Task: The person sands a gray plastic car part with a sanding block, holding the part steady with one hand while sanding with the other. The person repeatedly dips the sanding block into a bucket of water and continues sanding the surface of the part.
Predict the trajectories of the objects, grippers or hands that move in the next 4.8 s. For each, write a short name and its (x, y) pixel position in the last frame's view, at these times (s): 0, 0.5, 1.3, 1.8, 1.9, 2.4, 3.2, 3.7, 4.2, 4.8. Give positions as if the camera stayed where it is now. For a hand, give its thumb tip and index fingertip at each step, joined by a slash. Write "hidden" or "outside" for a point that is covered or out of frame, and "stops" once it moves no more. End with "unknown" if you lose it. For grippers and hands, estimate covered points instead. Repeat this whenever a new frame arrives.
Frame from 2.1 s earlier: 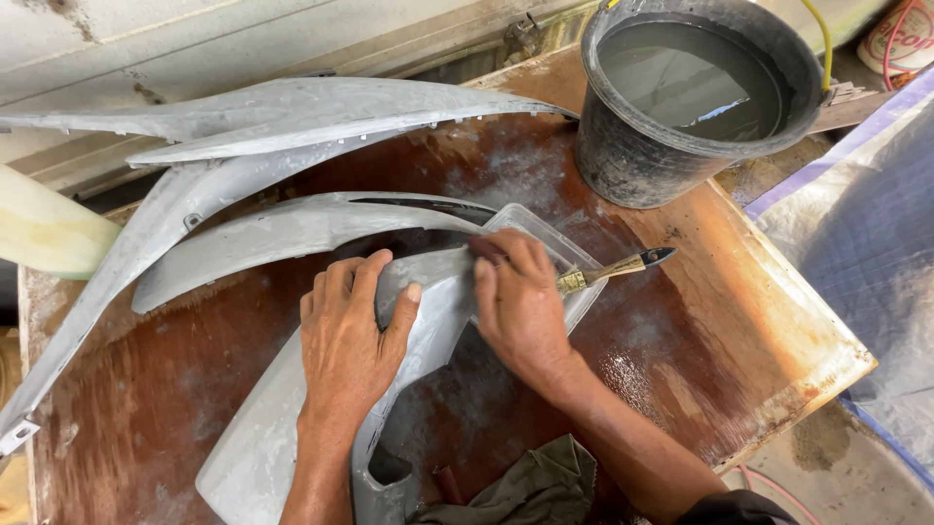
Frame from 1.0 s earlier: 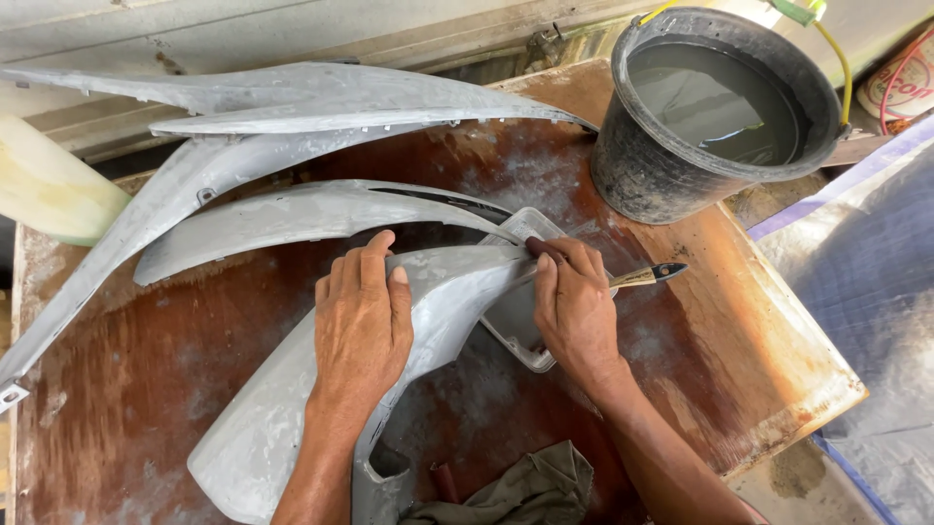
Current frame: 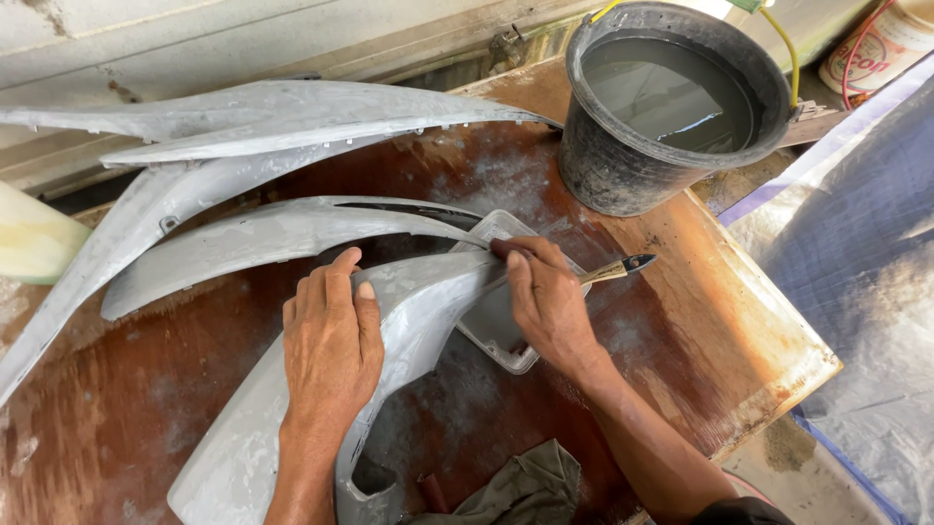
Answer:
maroon sanding block: (502, 248) (513, 253) (507, 255) (521, 255) (523, 255) (520, 255) (402, 365) (396, 391) (406, 357) (423, 305)
wide gray plastic fender: (330, 375) (331, 372) (329, 374) (328, 373) (328, 375) (329, 374) (321, 390) (307, 396) stops
left hand: (363, 287)/(358, 255) (363, 287)/(358, 255) (362, 285)/(357, 254) (363, 284)/(358, 253) (363, 285)/(358, 254) (361, 285)/(357, 254) (345, 282)/(352, 254) (341, 279)/(351, 249) stops
right hand: (512, 256)/(503, 282) (522, 262)/(506, 278) (517, 268)/(497, 260) (532, 269)/(513, 263) (530, 270)/(509, 263) (526, 271)/(510, 261) (403, 386)/(381, 353) (396, 406)/(374, 384) (400, 375)/(378, 345) (419, 329)/(402, 295)

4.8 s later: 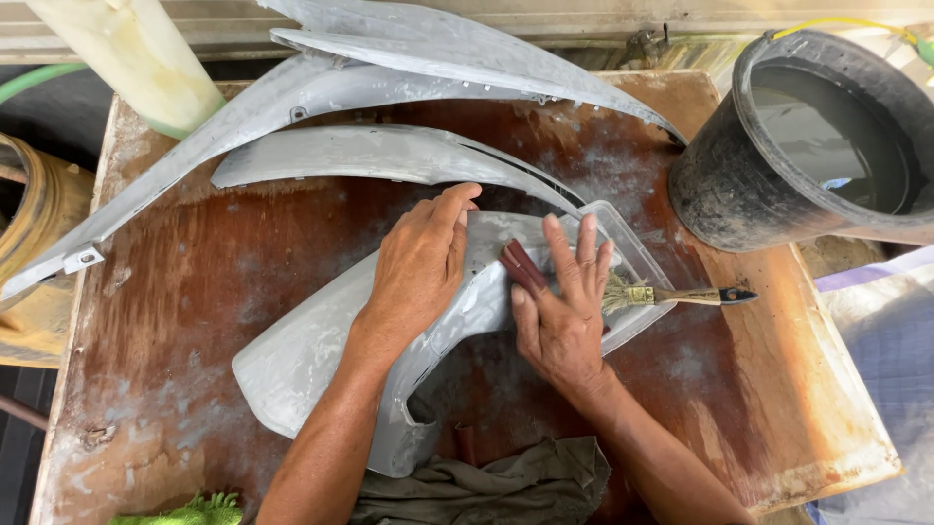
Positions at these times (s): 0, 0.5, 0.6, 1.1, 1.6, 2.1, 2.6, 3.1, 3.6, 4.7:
maroon sanding block: (522, 268) (501, 288) (460, 341) (513, 283) (515, 275) (595, 263) (592, 269) (614, 271) (546, 290) (504, 307)
wide gray plastic fender: (394, 318) (393, 319) (393, 320) (393, 318) (396, 319) (406, 318) (420, 315) (430, 314) (428, 313) (412, 310)
right hand: (513, 289)/(504, 253) (497, 305)/(485, 277) (462, 347)/(444, 319) (504, 301)/(495, 266) (506, 293)/(499, 263) (582, 284)/(586, 239) (574, 288)/(587, 247) (571, 292)/(619, 251) (508, 325)/(543, 266) (479, 346)/(492, 278)

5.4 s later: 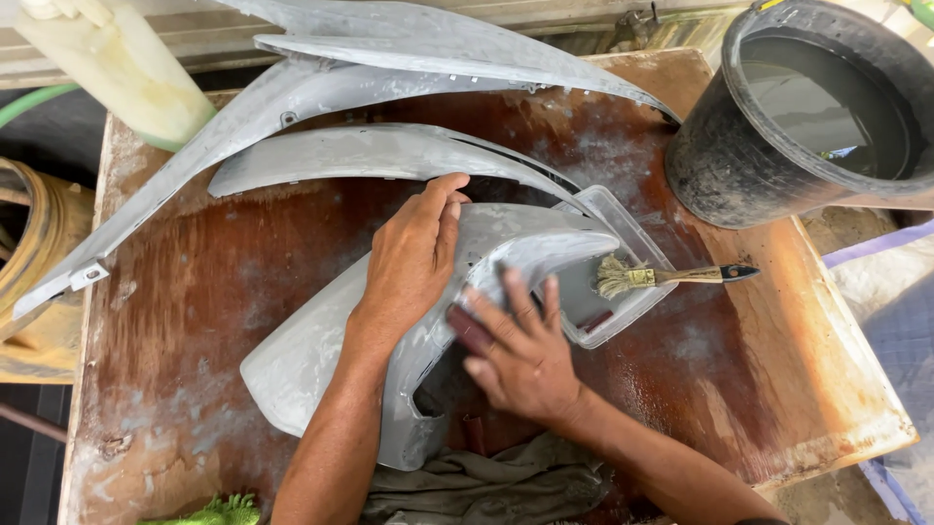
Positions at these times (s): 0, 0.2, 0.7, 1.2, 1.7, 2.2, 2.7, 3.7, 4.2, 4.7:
maroon sanding block: (468, 328) (500, 289) (480, 305) (482, 304) (503, 274) (530, 246) (540, 240) (618, 245) stops
left hand: (451, 207)/(465, 179) (453, 209)/(467, 182) (453, 209)/(467, 184) (458, 212)/(460, 180) (452, 210)/(466, 187) (453, 211)/(468, 185) (453, 211)/(468, 183) (460, 215)/(470, 184) (508, 268)/(482, 202) (508, 265)/(479, 201)
right hand: (463, 356)/(448, 310) (497, 314)/(485, 271) (479, 327)/(466, 292) (480, 324)/(475, 299) (499, 297)/(486, 261) (526, 272)/(514, 237) (537, 263)/(524, 236) (608, 264)/(604, 238) (622, 251)/(602, 240) (631, 253)/(606, 240)

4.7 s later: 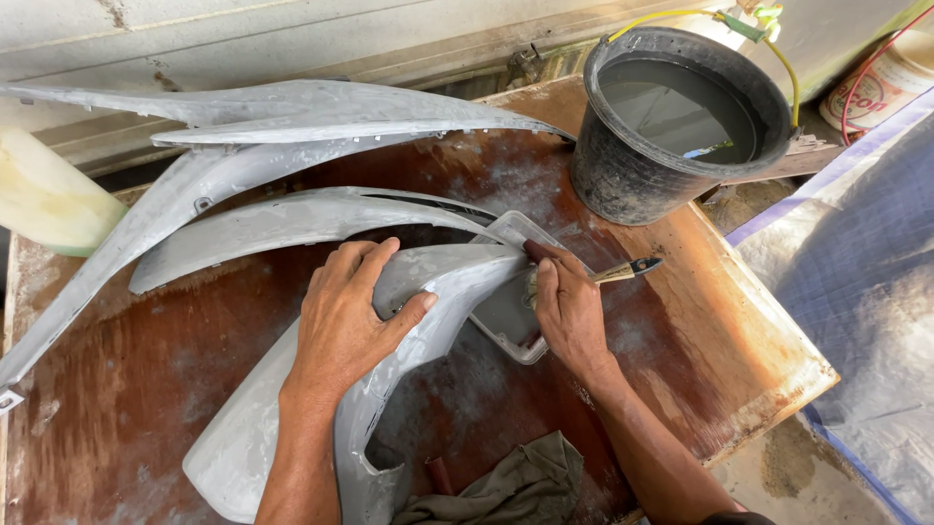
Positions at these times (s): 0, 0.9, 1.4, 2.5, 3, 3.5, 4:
maroon sanding block: (536, 254) (547, 258) (547, 258) (534, 264) (513, 269) (470, 282) (434, 294)
left hand: (433, 299)/(395, 245) (431, 295)/(392, 245) (433, 294)/(395, 244) (433, 296)/(394, 246) (420, 281)/(399, 246) (384, 266)/(393, 242) (377, 265)/(387, 238)
right hand: (546, 263)/(524, 256) (557, 264)/(537, 254) (546, 276)/(534, 254) (522, 286)/(523, 248) (502, 293)/(500, 254) (467, 308)/(456, 273) (432, 317)/(424, 289)

